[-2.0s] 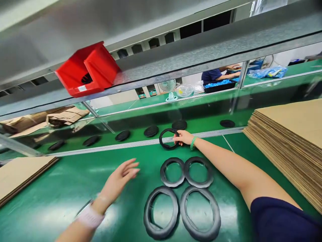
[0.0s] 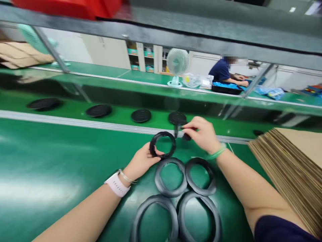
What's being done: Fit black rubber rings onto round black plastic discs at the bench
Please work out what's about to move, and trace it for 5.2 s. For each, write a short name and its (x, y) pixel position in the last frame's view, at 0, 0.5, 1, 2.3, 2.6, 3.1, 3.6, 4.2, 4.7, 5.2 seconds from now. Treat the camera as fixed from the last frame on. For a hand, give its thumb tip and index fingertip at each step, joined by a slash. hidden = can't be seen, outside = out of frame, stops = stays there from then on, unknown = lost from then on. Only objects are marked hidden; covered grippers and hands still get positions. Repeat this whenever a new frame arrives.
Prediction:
black rubber ring: (163, 145) (165, 145) (166, 145) (166, 146) (164, 144) (165, 148) (165, 149) (165, 148) (170, 140) (195, 119)
round black plastic disc: (182, 131) (169, 145) (168, 145) (167, 146) (165, 144) (166, 148) (166, 149) (166, 148) (171, 140) (195, 119)
black rubber ring: (171, 177) (171, 177) (171, 177) (171, 177) (171, 177) (171, 177) (171, 177) (171, 177) (171, 177) (166, 166)
left hand: (162, 158)/(157, 150) (166, 157)/(161, 144) (166, 158)/(161, 146) (166, 158)/(160, 148) (164, 156)/(157, 143) (162, 150)/(159, 145) (163, 149)/(159, 145) (162, 149)/(158, 145) (162, 151)/(155, 140) (166, 187)/(173, 171)
right hand: (187, 129)/(187, 130) (166, 149)/(167, 148) (167, 149)/(167, 149) (168, 148)/(163, 142) (171, 140)/(168, 131) (168, 142)/(174, 142) (167, 143)/(167, 139) (165, 151)/(168, 140) (173, 139)/(176, 130) (203, 121)/(203, 116)

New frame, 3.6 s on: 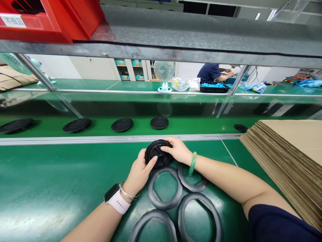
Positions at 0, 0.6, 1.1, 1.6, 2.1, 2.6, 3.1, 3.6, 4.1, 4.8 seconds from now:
black rubber ring: (159, 155) (159, 154) (163, 145) (187, 121) (183, 122) stops
round black plastic disc: (159, 155) (159, 154) (163, 145) (187, 121) (183, 122) stops
black rubber ring: (165, 188) (165, 188) (165, 188) (161, 172) (162, 154) (158, 153) stops
round black plastic disc: (241, 128) (241, 128) (241, 128) (241, 128) (229, 124) (206, 121) (163, 153) stops
left hand: (156, 156)/(153, 152) (156, 156)/(152, 152) (156, 157)/(148, 147) (164, 193)/(169, 176) (157, 156)/(158, 158) (161, 165)/(152, 158) (159, 163)/(154, 153) (161, 167)/(154, 153) stops
right hand: (161, 148)/(160, 145) (159, 157)/(161, 145) (165, 144)/(168, 135) (195, 122)/(194, 117) (226, 123)/(223, 123) (205, 120)/(205, 120) (161, 153)/(161, 151) (160, 157)/(161, 156) (160, 157)/(160, 156) (161, 155)/(156, 150)

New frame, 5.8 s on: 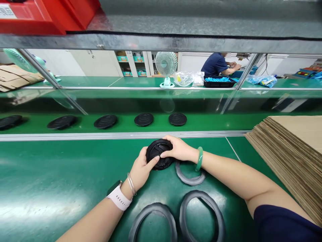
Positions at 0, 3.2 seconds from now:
black rubber ring: (160, 154) (200, 121)
round black plastic disc: (160, 154) (200, 121)
left hand: (158, 156)/(154, 149) outside
right hand: (160, 156)/(160, 143) (212, 142)/(212, 139)

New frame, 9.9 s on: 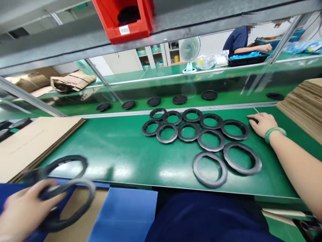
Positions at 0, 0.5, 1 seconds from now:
bunch of black rubber rings: hidden (151, 154) (163, 151)

